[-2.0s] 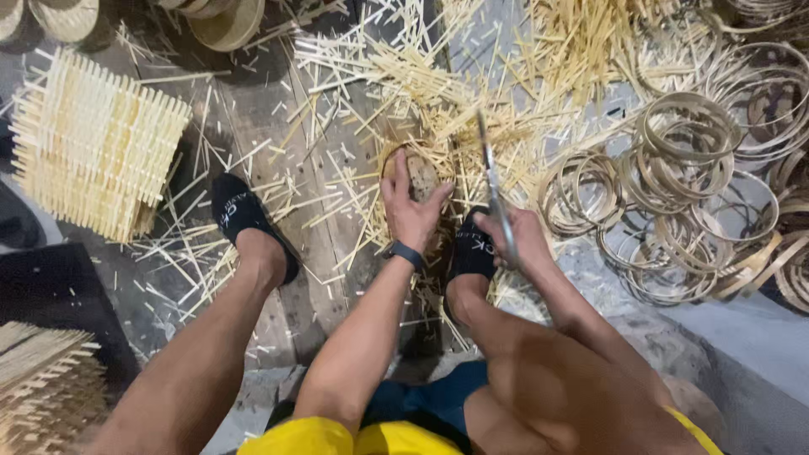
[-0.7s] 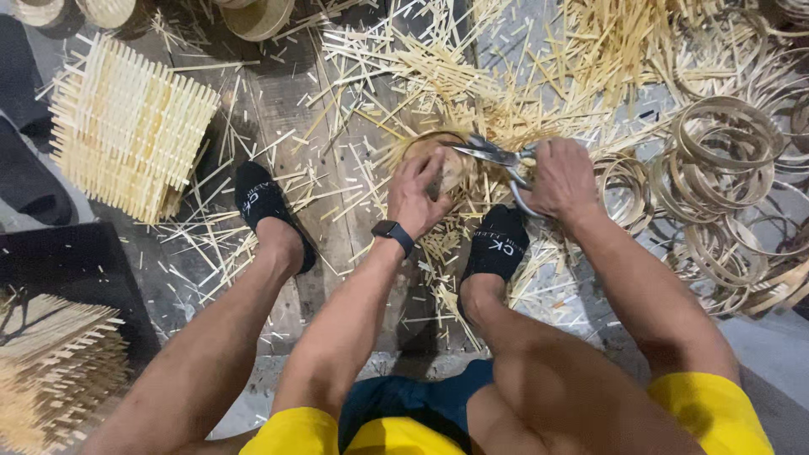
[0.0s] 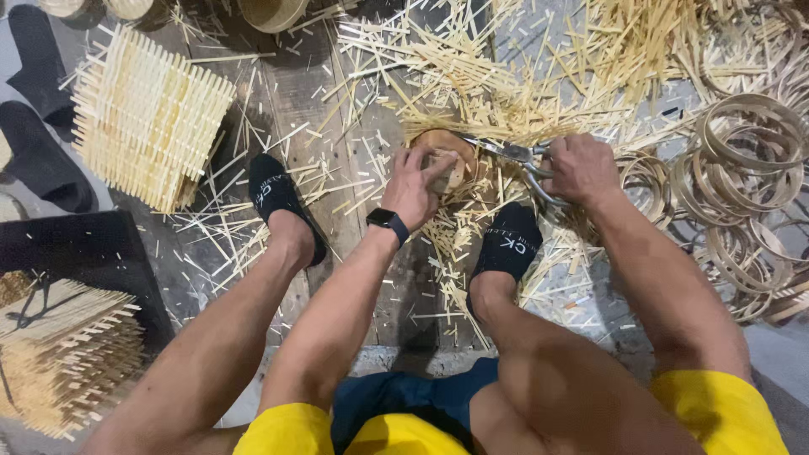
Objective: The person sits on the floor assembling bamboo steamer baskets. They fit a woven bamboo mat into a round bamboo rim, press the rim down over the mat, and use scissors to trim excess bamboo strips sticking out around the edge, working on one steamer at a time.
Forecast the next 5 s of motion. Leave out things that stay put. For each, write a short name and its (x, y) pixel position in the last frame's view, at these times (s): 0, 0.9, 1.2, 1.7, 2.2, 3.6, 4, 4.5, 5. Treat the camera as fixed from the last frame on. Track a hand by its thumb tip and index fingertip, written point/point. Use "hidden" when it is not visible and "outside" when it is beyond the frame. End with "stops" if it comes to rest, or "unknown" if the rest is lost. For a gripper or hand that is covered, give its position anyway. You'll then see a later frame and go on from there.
large metal scissors: (521, 155) (520, 150) (516, 154) (514, 156) (514, 154) (563, 85) (594, 200) (584, 98) (566, 97)
round wooden mold with block handle: (444, 162) (441, 164) (443, 165) (437, 165) (434, 161) (441, 167) (444, 179) (448, 179) (454, 188)
round woven bamboo basket: (444, 161) (441, 162) (443, 165) (437, 164) (434, 161) (441, 167) (443, 177) (445, 175) (453, 181)
left hand: (427, 191)/(454, 157) (448, 189)/(422, 139) (432, 185)/(428, 138) (452, 191)/(439, 149) (451, 188)/(448, 150) (451, 201)/(460, 169) (427, 147)/(424, 141) (424, 148)/(422, 141) (449, 150)/(449, 141)
right hand: (535, 169)/(557, 154) (532, 171)/(557, 151) (537, 173)/(554, 162) (536, 172)/(552, 154) (530, 176)/(554, 161) (527, 114)/(550, 130) (587, 223)/(614, 218) (572, 129)/(589, 131) (480, 174)/(484, 170)

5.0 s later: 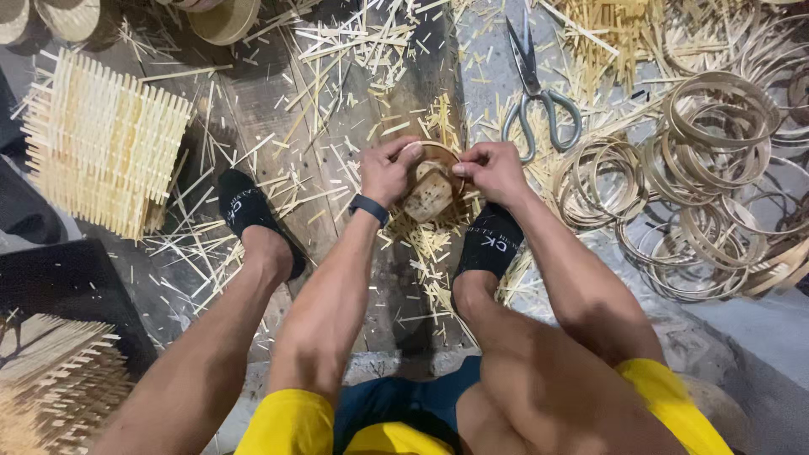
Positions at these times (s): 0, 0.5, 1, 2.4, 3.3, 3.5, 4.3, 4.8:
round wooden mold with block handle: (429, 185) (424, 171) (430, 174) (425, 170) (402, 158) hidden hidden hidden
round woven bamboo basket: (427, 177) (425, 172) (423, 153) hidden hidden hidden hidden hidden
woven bamboo mat: (106, 142) (106, 142) (106, 142) (106, 142) (161, 75) (395, 153) (393, 170) (390, 167)
left hand: (420, 147)/(419, 138) (402, 186)/(408, 186) (413, 183)/(409, 170) (411, 152)/(421, 154) (209, 143)/(202, 136) (377, 208)/(378, 188) (357, 185)/(338, 168) (295, 153)/(266, 137)
right hand: (454, 168)/(458, 164) (455, 181)/(456, 189) (460, 171)/(454, 174) (467, 161)/(443, 164) (464, 150)/(454, 150) (454, 151)/(446, 145) (530, 161)/(542, 151) (623, 203)/(630, 195)

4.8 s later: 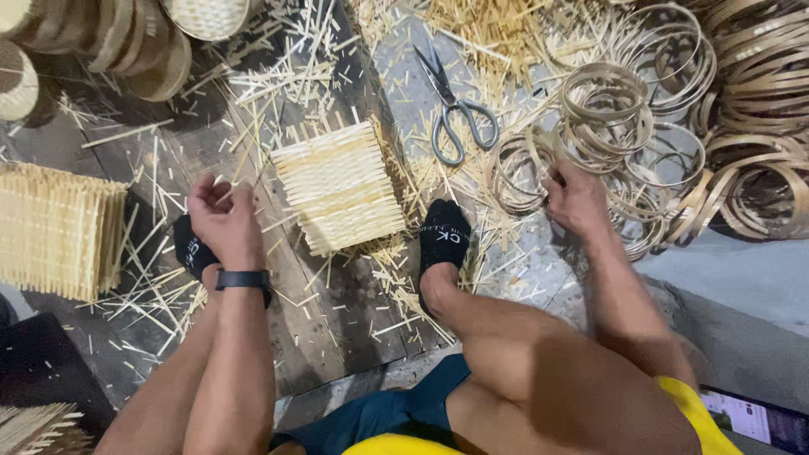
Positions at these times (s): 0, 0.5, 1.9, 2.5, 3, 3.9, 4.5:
thin bamboo rim ring: (528, 171) (421, 229) (334, 168) (350, 180) (348, 182) (350, 187) (361, 189)
left hand: (242, 184)/(212, 174) (301, 84)/(355, 182) (276, 157)/(282, 164) (314, 187)/(306, 184) (315, 187)/(303, 182) (316, 186)/(311, 184) (344, 155)/(341, 150)
right hand: (545, 180)/(549, 172) (369, 180)/(359, 164) (374, 148)/(377, 140) (379, 160)/(384, 152) (374, 159)/(378, 150) (372, 162)/(376, 152) (360, 215)/(364, 233)

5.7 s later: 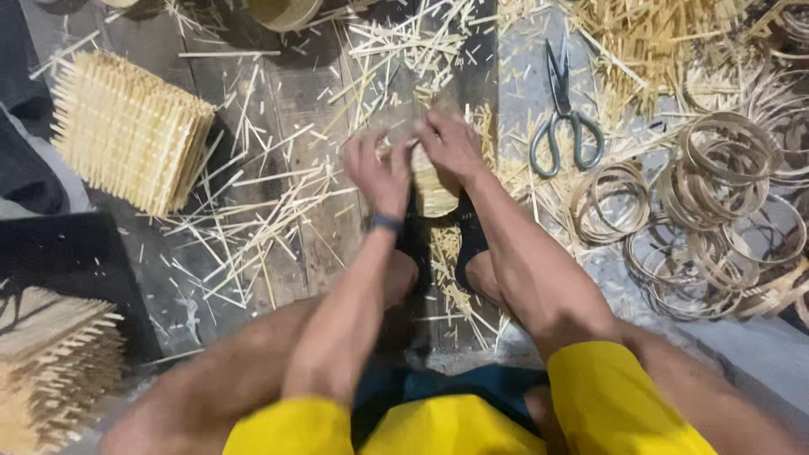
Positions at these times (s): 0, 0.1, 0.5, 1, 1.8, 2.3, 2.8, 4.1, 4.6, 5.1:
large metal scissors: (564, 114) (564, 114) (564, 114) (564, 114) (554, 125) (527, 172) (508, 156) (505, 154) (500, 155) (498, 152)
round wooden mold with block handle: hidden hidden hidden (450, 160) (425, 163) (442, 166) (451, 165) (449, 176) (442, 176) (444, 169)
woven bamboo mat: (435, 177) (432, 180) (429, 179) (453, 158) (430, 161) (446, 163) (454, 163) (451, 170) stops
thin bamboo rim ring: (435, 179) (433, 182) (430, 180) (451, 151) (424, 160) (442, 162) (451, 162) (449, 173) (442, 173) (444, 169)
left hand: (402, 142)/(385, 135) (397, 159)/(391, 152) (396, 152)/(395, 149) (435, 157)/(434, 125) (447, 177)/(436, 146) (460, 191)/(437, 148) (455, 193)/(447, 152) (446, 190)/(458, 153) (453, 192)/(435, 156) (454, 193)/(436, 150)
right hand: (405, 129)/(415, 133) (403, 142)/(419, 139) (400, 138)/(419, 137) (663, 110)/(692, 97) (542, 159)/(548, 149) (525, 190)/(550, 177) (523, 174)/(554, 159) (519, 181)/(549, 164) (538, 171)/(539, 154) (532, 158)/(542, 160)

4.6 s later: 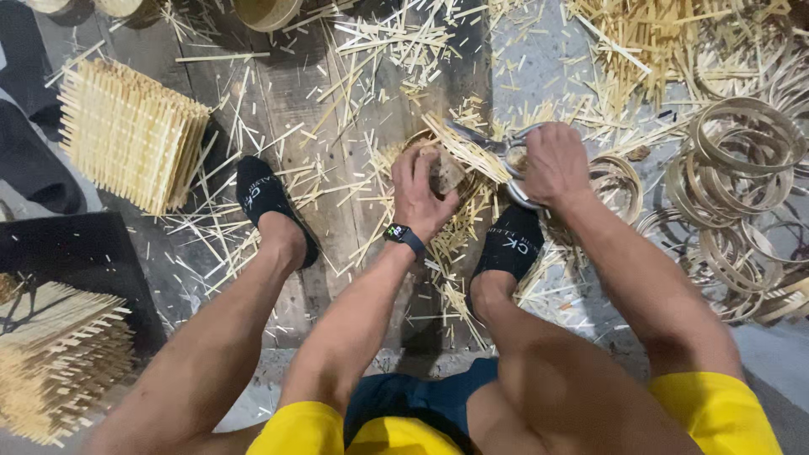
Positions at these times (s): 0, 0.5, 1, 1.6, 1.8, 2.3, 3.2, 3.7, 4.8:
large metal scissors: (501, 149) (499, 146) (504, 155) (503, 149) (507, 148) (566, 96) (557, 85) stops
round wooden mold with block handle: (437, 171) (438, 164) (432, 165) (438, 163) (437, 163) (435, 172) (444, 183) (440, 179) (465, 163)
woven bamboo mat: (440, 167) (438, 164) (432, 164) (438, 163) (437, 163) (436, 170) (444, 185) (440, 180) (451, 153)
thin bamboo rim ring: (437, 168) (438, 164) (432, 164) (438, 163) (437, 163) (436, 170) (444, 185) (440, 180) (451, 153)
left hand: (450, 187)/(429, 150) (449, 188)/(429, 144) (440, 191)/(434, 148) (449, 191)/(454, 162) (446, 190)/(452, 166) (425, 145)/(405, 126) (413, 197)/(421, 194) (420, 198)/(427, 187) (441, 138)/(442, 133)
right hand: (541, 165)/(543, 147) (536, 152)/(547, 153) (526, 169)/(544, 165) (527, 164)/(544, 141) (523, 160)/(538, 160) (544, 144)/(595, 117) (476, 188)/(477, 192) (469, 196)/(470, 196) (452, 176)/(459, 174)

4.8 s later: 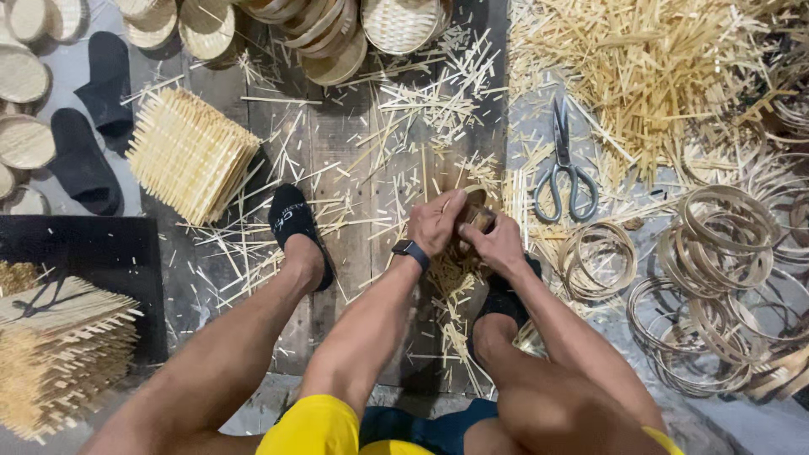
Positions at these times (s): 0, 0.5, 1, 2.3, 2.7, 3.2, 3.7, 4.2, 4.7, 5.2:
round wooden mold with block handle: (477, 220) (482, 228) (508, 232) (451, 204) (451, 204) hidden hidden hidden hidden hidden
woven bamboo mat: (465, 210) (439, 216) outside hidden hidden hidden hidden hidden hidden hidden
thin bamboo rim ring: (465, 210) (439, 216) outside hidden hidden hidden hidden hidden hidden hidden
woven bamboo mat: (192, 154) (192, 154) (192, 154) (180, 139) (169, 142) (429, 196) (446, 216) (450, 223) stops
thin bamboo rim ring: hidden hidden hidden hidden hidden hidden (598, 266) (600, 273) (533, 314) (495, 313)
left hand: (459, 195)/(459, 192) (425, 172)/(428, 194) (408, 3)/(414, 4) (219, 178)/(200, 169) (180, 158)/(178, 163) (417, 226)/(425, 222) (411, 221)/(404, 217) (388, 218)/(361, 199) (517, 192)/(529, 187) (434, 156)/(456, 223)
right hand: (464, 230)/(470, 229) (483, 232)/(493, 234) (517, 234)/(514, 238) (493, 223)/(485, 230) (496, 225)/(487, 231) (503, 204)/(489, 203) (483, 226)/(492, 225) (589, 297)/(602, 280) (548, 263)/(536, 240) (463, 228)/(479, 217)

